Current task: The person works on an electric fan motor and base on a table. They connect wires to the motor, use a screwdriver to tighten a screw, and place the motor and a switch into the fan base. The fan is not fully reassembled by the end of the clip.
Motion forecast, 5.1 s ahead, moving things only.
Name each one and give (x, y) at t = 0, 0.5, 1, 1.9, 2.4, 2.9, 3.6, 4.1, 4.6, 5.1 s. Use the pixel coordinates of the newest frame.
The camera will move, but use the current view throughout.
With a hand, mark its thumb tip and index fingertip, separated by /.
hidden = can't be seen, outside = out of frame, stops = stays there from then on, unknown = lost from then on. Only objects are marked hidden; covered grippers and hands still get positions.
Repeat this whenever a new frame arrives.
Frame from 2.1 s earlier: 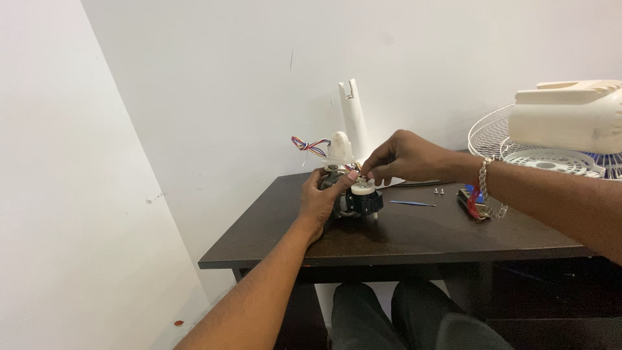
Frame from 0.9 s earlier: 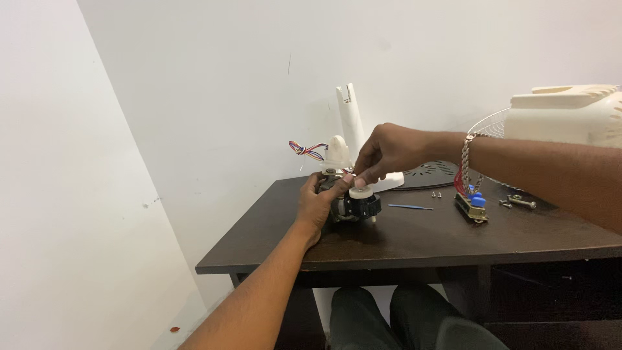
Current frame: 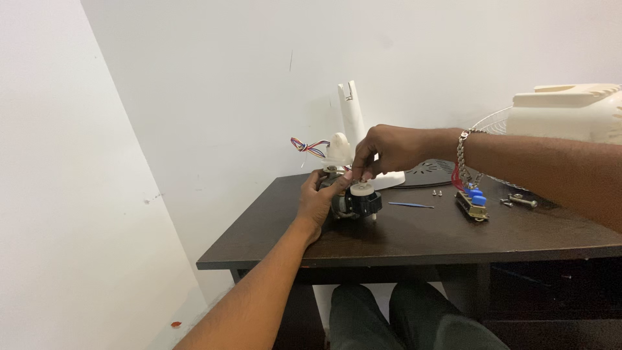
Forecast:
right hand: (365, 182)/(355, 179) (362, 180)/(364, 176) (368, 177)/(363, 177) (364, 175)/(361, 176) (368, 179)/(361, 178) (359, 180)/(367, 181) (370, 177)/(365, 176) (361, 170)/(361, 173) (367, 178)/(364, 180) (369, 178)/(367, 176)

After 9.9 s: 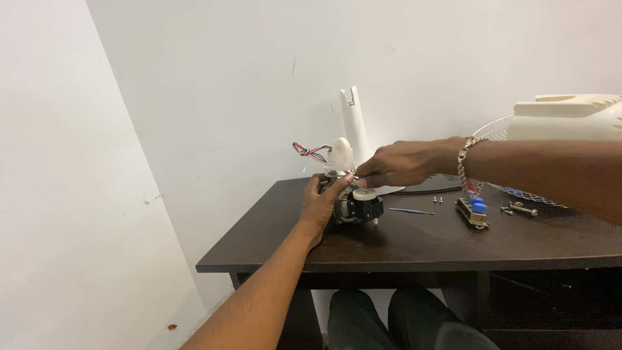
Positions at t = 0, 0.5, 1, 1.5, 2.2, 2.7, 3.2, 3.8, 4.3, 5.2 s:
right hand: (360, 187)/(367, 185) (369, 185)/(359, 185) (366, 186)/(366, 182) (370, 184)/(365, 183) (367, 186)/(359, 184) (369, 183)/(360, 180) (369, 186)/(361, 183) (365, 187)/(360, 185) (368, 188)/(363, 186) (374, 178)/(358, 179)

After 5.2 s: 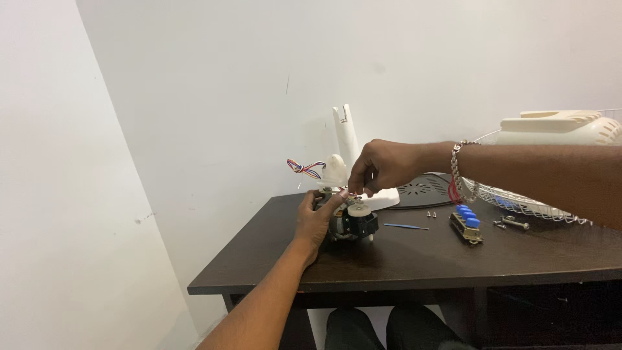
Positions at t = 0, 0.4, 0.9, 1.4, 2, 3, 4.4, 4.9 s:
small blue screwdriver: (406, 227) (406, 227) (406, 227) (406, 227) (406, 227) (413, 232) (371, 164) (358, 171)
right hand: (369, 190)/(353, 191) (363, 200)/(358, 198) (361, 193)/(360, 194) (351, 198)/(372, 209) (406, 225)/(419, 222) (412, 221)/(417, 218) (370, 159)/(367, 170) (354, 165)/(350, 167)

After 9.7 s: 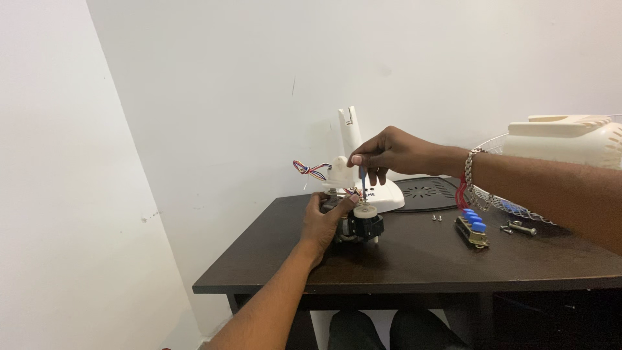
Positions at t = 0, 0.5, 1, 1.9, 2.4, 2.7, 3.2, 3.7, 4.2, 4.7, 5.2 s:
right hand: (354, 161)/(348, 167) (352, 165)/(356, 163) (361, 168)/(360, 162) (369, 173)/(363, 173) (362, 173)/(353, 168) (364, 170)/(354, 168) (362, 172)/(359, 169) (354, 174)/(366, 170) (353, 171)/(362, 165) (362, 157)/(361, 160) (366, 164)/(369, 164)

